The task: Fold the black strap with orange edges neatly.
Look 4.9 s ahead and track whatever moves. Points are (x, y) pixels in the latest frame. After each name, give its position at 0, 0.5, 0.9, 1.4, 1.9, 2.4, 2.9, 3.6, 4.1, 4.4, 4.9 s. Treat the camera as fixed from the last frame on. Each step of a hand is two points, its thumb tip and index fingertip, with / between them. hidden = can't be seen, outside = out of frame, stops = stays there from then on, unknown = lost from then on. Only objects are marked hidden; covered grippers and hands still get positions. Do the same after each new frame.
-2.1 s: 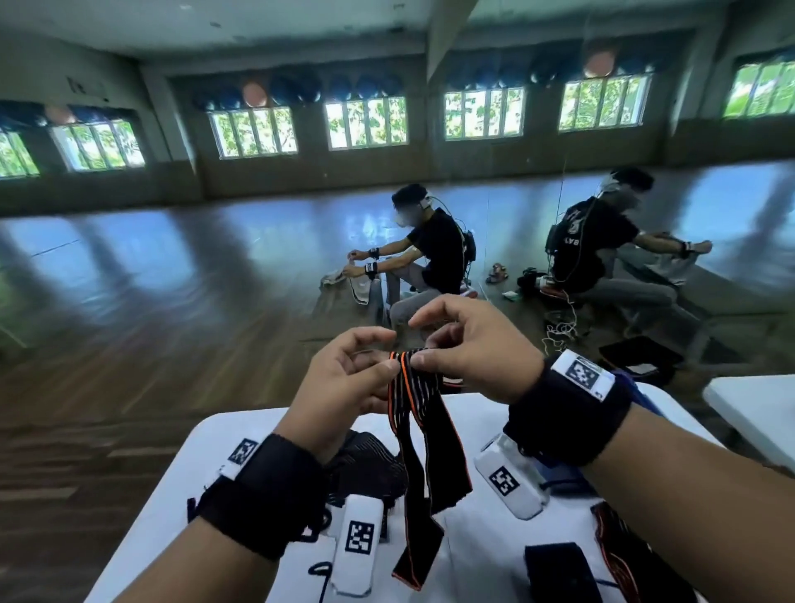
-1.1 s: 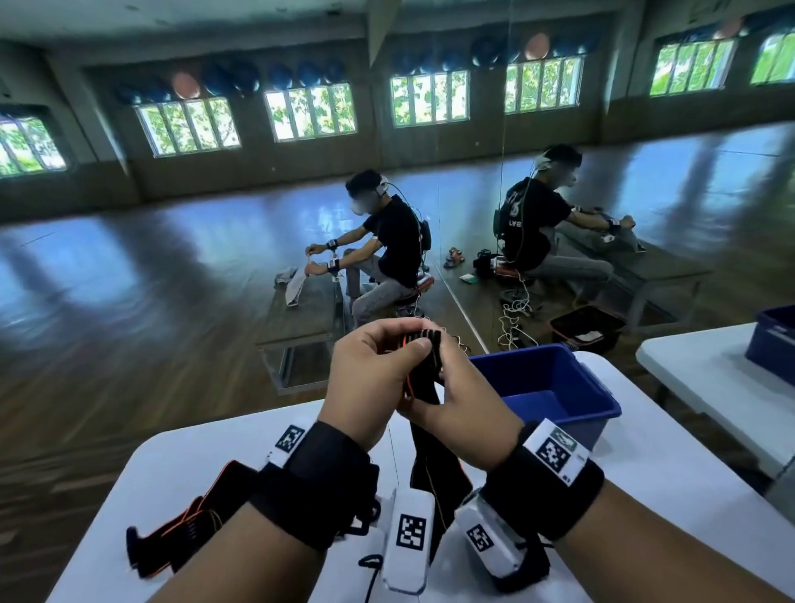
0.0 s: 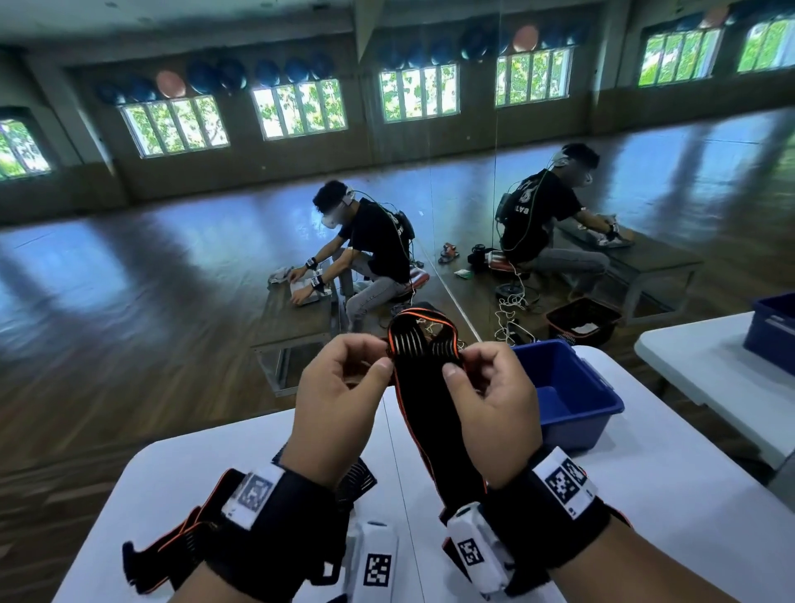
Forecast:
black strap with orange edges: (432, 410) (427, 428) (418, 461) (403, 455) (421, 582) (421, 587) (414, 582) (417, 570) stops
left hand: (387, 361)/(391, 353) (386, 384)/(390, 382) (394, 405)/(397, 378) (379, 398)/(375, 370) (389, 502)/(394, 472) (395, 507)/(383, 481) outside outside outside outside outside
right hand: (449, 368)/(457, 359) (443, 368)/(450, 366) (415, 387)/(420, 379) (432, 556)/(408, 518) outside outside outside outside outside outside outside

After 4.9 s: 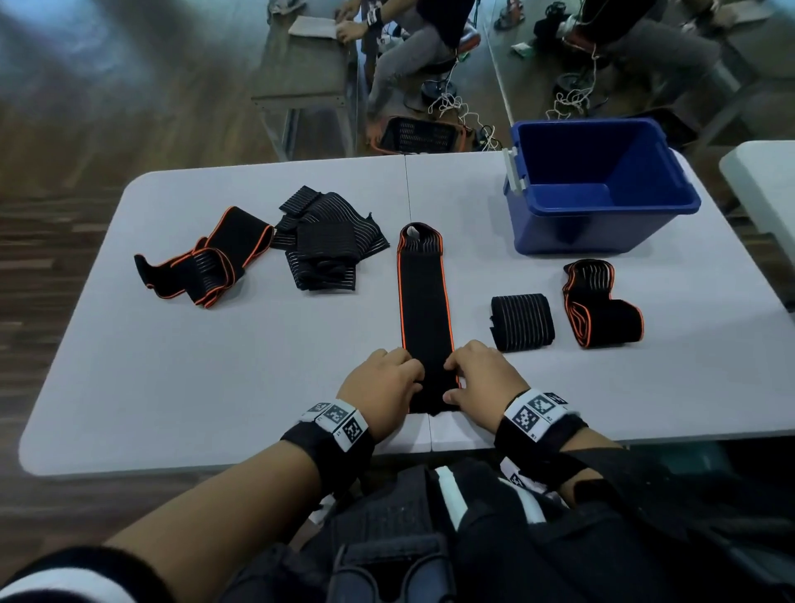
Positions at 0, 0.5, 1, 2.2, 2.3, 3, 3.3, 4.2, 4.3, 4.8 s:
black strap with orange edges: (425, 318) (426, 319) (427, 308) (427, 308) (429, 308) (432, 315) (431, 317) (435, 342) (433, 347) (444, 361)
left hand: (415, 381)/(417, 380) (417, 418)/(415, 389) (415, 372)/(416, 374) (409, 368)/(413, 355) (413, 374)/(415, 345) (418, 339)/(402, 327) (418, 337)/(415, 322) (414, 339)/(401, 361) (413, 346)/(396, 373) (421, 365)/(419, 360)
right hand: (443, 393)/(443, 366) (443, 408)/(439, 385) (452, 371)/(441, 368) (446, 378)/(444, 332) (443, 370)/(445, 331) (443, 334)/(459, 351) (443, 338)/(449, 326) (450, 339)/(459, 373) (450, 341)/(460, 379) (429, 377)/(458, 358)

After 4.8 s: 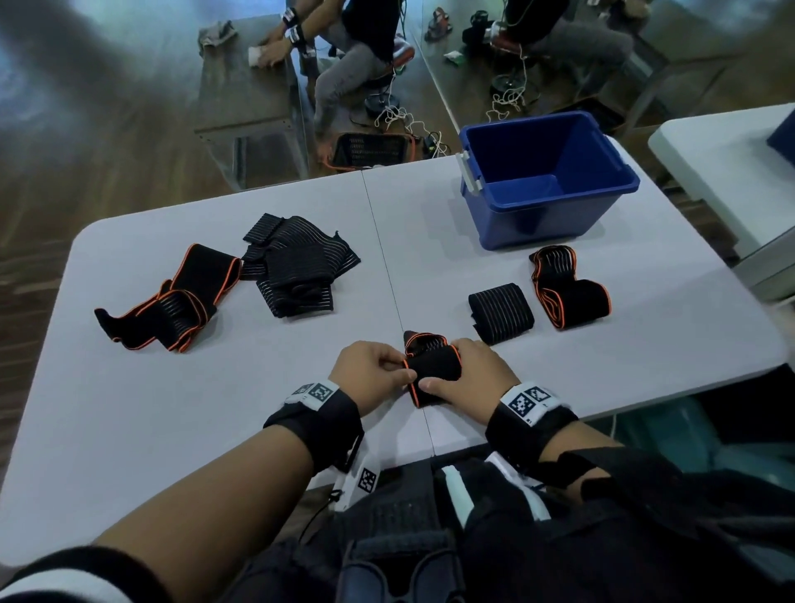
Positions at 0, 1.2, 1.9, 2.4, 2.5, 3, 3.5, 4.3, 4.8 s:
black strap with orange edges: (432, 366) (605, 353) (612, 349) stops
black strap with orange edges: (174, 305) (174, 305) (174, 305) (174, 305) (174, 305) (184, 294) (189, 276) (251, 180) (372, 264)
left hand: (411, 373)/(408, 368) (498, 324)/(489, 292) (344, 337)/(325, 332) (183, 358)/(173, 358) (175, 347)/(169, 346) (208, 308)/(208, 299) (136, 249)/(146, 235) outside (307, 151)/(324, 149)
right hand: (421, 383)/(445, 360) (601, 372)/(631, 343) (434, 317)/(441, 306) (309, 330)/(317, 319) (290, 331)/(299, 321) (282, 322)/(291, 317) (274, 311)/(285, 294) (209, 137)/(212, 132) (331, 197)/(312, 163)

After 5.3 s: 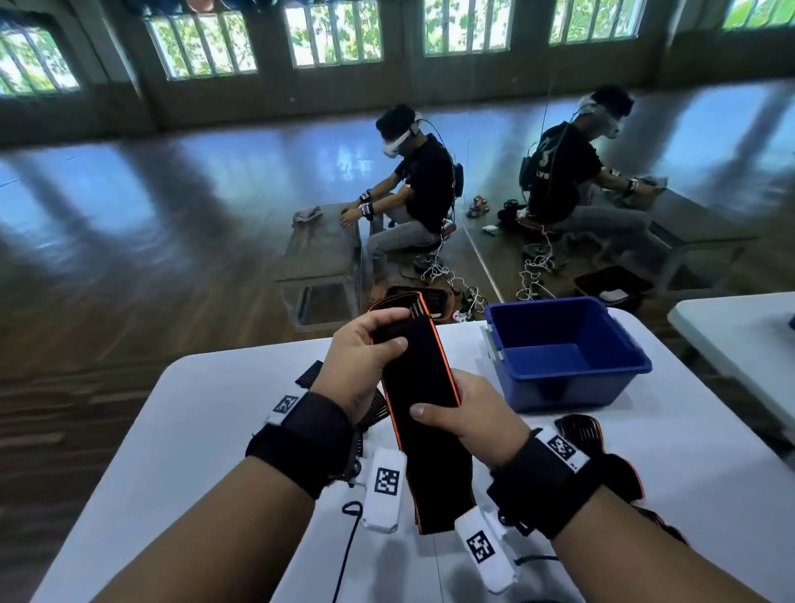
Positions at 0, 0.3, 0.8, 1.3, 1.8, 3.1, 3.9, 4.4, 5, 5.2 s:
black strap with orange edges: (426, 416) (424, 433) (439, 500) (431, 494) (427, 487) (423, 473) (422, 471) (424, 462) stops
left hand: (403, 348)/(411, 319) (394, 346)/(400, 321) (405, 420)/(423, 402) (404, 420)/(410, 403) (382, 580)/(405, 546) (412, 558)/(405, 528) (422, 577)/(420, 531) (410, 520)/(403, 502) (400, 532)/(412, 505) (406, 534)/(411, 492)
right hand: (414, 411)/(413, 389) (436, 518)/(438, 501) (458, 579)/(468, 573) (442, 576)/(467, 549) outside/(462, 531) (454, 547)/(482, 561) (452, 569)/(439, 516) (449, 514)/(446, 485) (447, 550)/(444, 501) (448, 534)/(445, 498)

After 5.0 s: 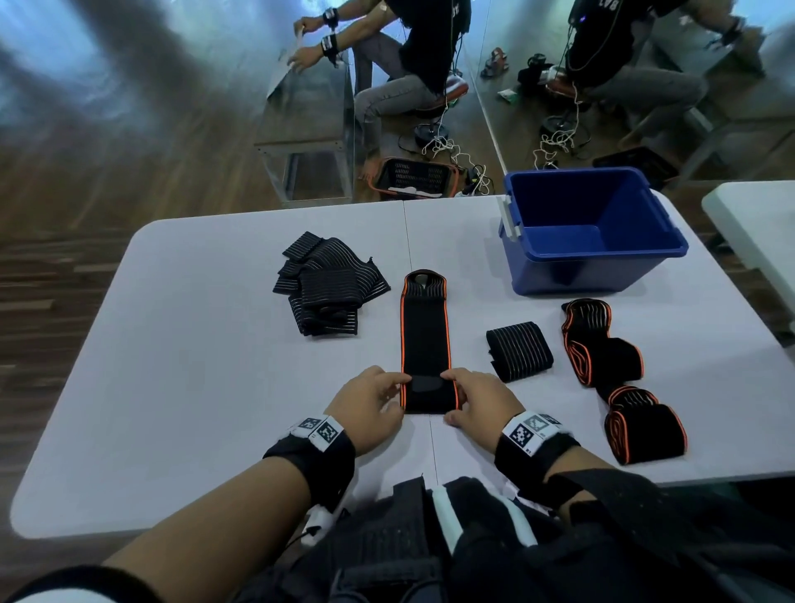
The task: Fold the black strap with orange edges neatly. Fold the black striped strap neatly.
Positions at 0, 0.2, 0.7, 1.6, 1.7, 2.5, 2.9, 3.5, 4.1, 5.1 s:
black strap with orange edges: (426, 344) (426, 341) (425, 355) (428, 365) (428, 366) (426, 392) (453, 410) (541, 426) (542, 420) (560, 415)
left hand: (397, 401)/(410, 377) (403, 402)/(409, 365) (411, 385)/(398, 410) (420, 435)/(416, 377) (414, 427)/(417, 371) (403, 392)/(402, 373) (437, 424)/(425, 409) (530, 386)/(513, 377) (529, 361)/(532, 336) (341, 306)/(342, 299)
right hand: (443, 416)/(442, 375) (445, 403)/(443, 372) (444, 374)/(465, 405) (444, 422)/(441, 379) (455, 423)/(440, 379) (446, 394)/(453, 385) (477, 410)/(479, 406) (536, 447)/(572, 415) (537, 443)/(574, 419) (423, 366)/(433, 357)

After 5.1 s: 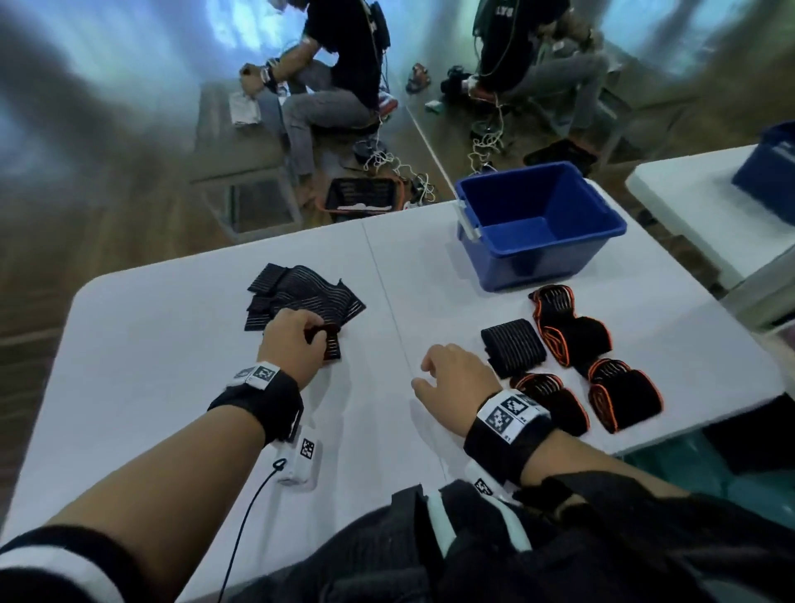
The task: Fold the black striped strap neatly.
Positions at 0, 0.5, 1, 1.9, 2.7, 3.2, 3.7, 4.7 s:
black striped strap: (313, 318) (313, 319) (312, 322) (346, 373) (363, 395) (336, 364) (324, 258) (352, 205)
black striped strap: (298, 287) (298, 287) (298, 287) (318, 319) (311, 330) (264, 326) (238, 280) (234, 343)
left hand: (322, 333)/(321, 325) (298, 329)/(289, 324) (280, 319)/(275, 316) (297, 332)/(295, 348) (268, 324)/(260, 315) (234, 282)/(233, 282) (189, 203)/(204, 194) (285, 64)/(273, 30)
right hand: (417, 378)/(424, 367) (366, 374)/(373, 366) (358, 373)/(364, 368) (360, 380)/(353, 343) (384, 378)/(364, 379) (351, 350)/(337, 355) (321, 219)/(304, 204) (374, 111)/(373, 58)

